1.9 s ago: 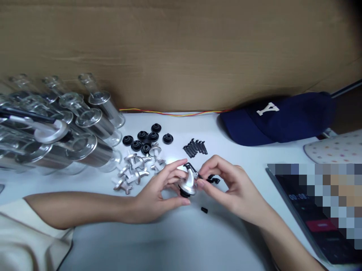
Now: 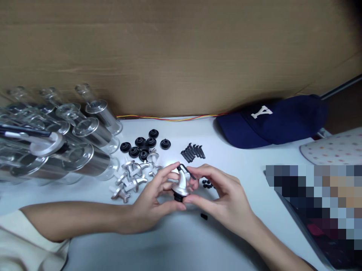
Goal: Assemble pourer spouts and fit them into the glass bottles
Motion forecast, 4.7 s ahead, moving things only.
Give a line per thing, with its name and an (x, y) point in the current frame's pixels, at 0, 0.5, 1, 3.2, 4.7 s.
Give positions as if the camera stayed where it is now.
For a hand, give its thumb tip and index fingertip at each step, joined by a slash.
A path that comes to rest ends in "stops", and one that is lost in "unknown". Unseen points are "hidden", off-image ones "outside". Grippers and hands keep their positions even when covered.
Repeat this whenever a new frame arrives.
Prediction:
silver pourer spout with black lever and stopper: (182, 184) (181, 188) (186, 190) (193, 175) (189, 217)
glass bottle with steel sleeve: (44, 168) (44, 168) (44, 168) outside outside
left hand: (184, 207)/(181, 164) (184, 213)/(178, 171) (188, 212)/(195, 177) unknown
right hand: (184, 198)/(187, 173) (185, 205)/(185, 184) (185, 201)/(178, 174) unknown

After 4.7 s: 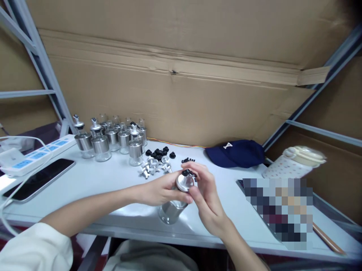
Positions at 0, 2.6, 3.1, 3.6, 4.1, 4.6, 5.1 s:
silver pourer spout with black lever and stopper: (186, 181) (116, 128) stops
glass bottle with steel sleeve: (172, 206) (120, 148) stops
silver spout body: hidden hidden hidden (175, 185) (170, 184) (176, 190) (186, 188)
bunch of silver spout bodies: (154, 166) (168, 178) (164, 179) (160, 178) (160, 177) (158, 178) (152, 178)
left hand: (198, 199)/(189, 193) (168, 171)/(164, 173) (162, 166)/(160, 168) (157, 161)/(157, 160) (168, 183)/(165, 173) (161, 178)/(164, 172) (189, 192)/(187, 187)

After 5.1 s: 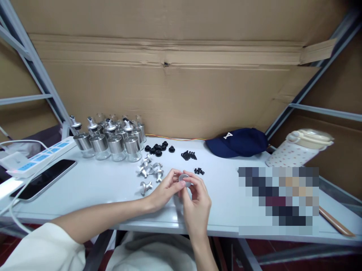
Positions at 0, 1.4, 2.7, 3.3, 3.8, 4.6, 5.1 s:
silver spout body: (184, 180) (183, 181) (186, 185) (185, 187) (184, 189) (192, 187) (202, 180)
black round stopper: (171, 149) (171, 149) (171, 149) (171, 149) (171, 149) (172, 149) (186, 173)
left hand: (186, 182)/(185, 179) (185, 194)/(185, 184) (187, 199)/(183, 190) (186, 201)/(183, 192) (185, 201)/(183, 194) (172, 148)/(174, 145) (182, 177)/(183, 170)
right hand: (185, 185)/(181, 182) (196, 182)/(190, 181) (192, 182)/(191, 177) (191, 182)/(189, 185) (190, 183)/(187, 186) (194, 182)/(192, 181) (210, 179)/(208, 184)

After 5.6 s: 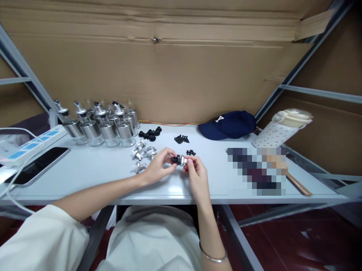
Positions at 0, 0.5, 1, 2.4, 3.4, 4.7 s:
silver spout body: (184, 160) (184, 162) (184, 164) (175, 166) (178, 165) (173, 167)
black round stopper: (176, 160) (177, 161) (177, 162) (170, 166) (177, 165) (172, 169)
left hand: (176, 164)/(176, 158) (177, 166)/(176, 160) (177, 166)/(178, 160) (172, 169)/(173, 167) (175, 170)/(176, 163) (174, 174)/(170, 166)
right hand: (189, 158)/(184, 159) (185, 159)/(184, 161) (185, 160)/(185, 161) (178, 165)/(178, 169) (177, 167)/(175, 160) (175, 172)/(174, 167)

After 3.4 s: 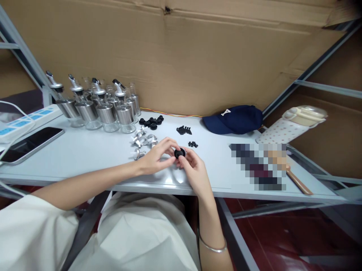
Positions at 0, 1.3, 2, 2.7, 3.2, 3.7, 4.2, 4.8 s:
silver spout body: (180, 154) (175, 155) (175, 159) (179, 151) (179, 151) (180, 153) (180, 155) (176, 155)
black round stopper: (179, 154) (174, 157) (174, 160) (182, 156) (184, 155) (184, 154) (185, 155) (182, 156)
left hand: (176, 159)/(179, 152) (176, 163)/(172, 155) (173, 167)/(172, 158) (176, 157)/(174, 155) (173, 149)/(178, 148) (175, 152)/(180, 151) (178, 154)/(179, 154) (177, 153)/(173, 158)
right hand: (179, 156)/(177, 149) (176, 161)/(175, 156) (175, 166)/(177, 163) (178, 157)/(181, 149) (179, 157)/(187, 155) (184, 153)/(182, 151) (184, 156)/(184, 156) (180, 158)/(178, 156)

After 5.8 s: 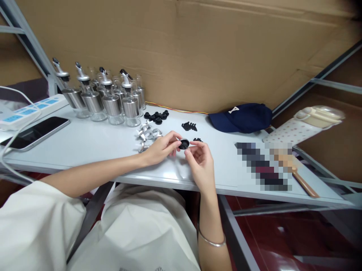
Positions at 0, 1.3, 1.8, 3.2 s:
silver spout body: (183, 144) (180, 153) (181, 148) (187, 146)
black round stopper: (184, 145) (180, 155) (181, 150) (186, 151)
left hand: (182, 143)/(182, 142) (177, 159)/(178, 155) (179, 152)/(182, 149) (120, 85)/(122, 71)
right hand: (185, 151)/(190, 144) (181, 157)/(183, 155) (184, 151)/(184, 150) (185, 151)/(181, 147)

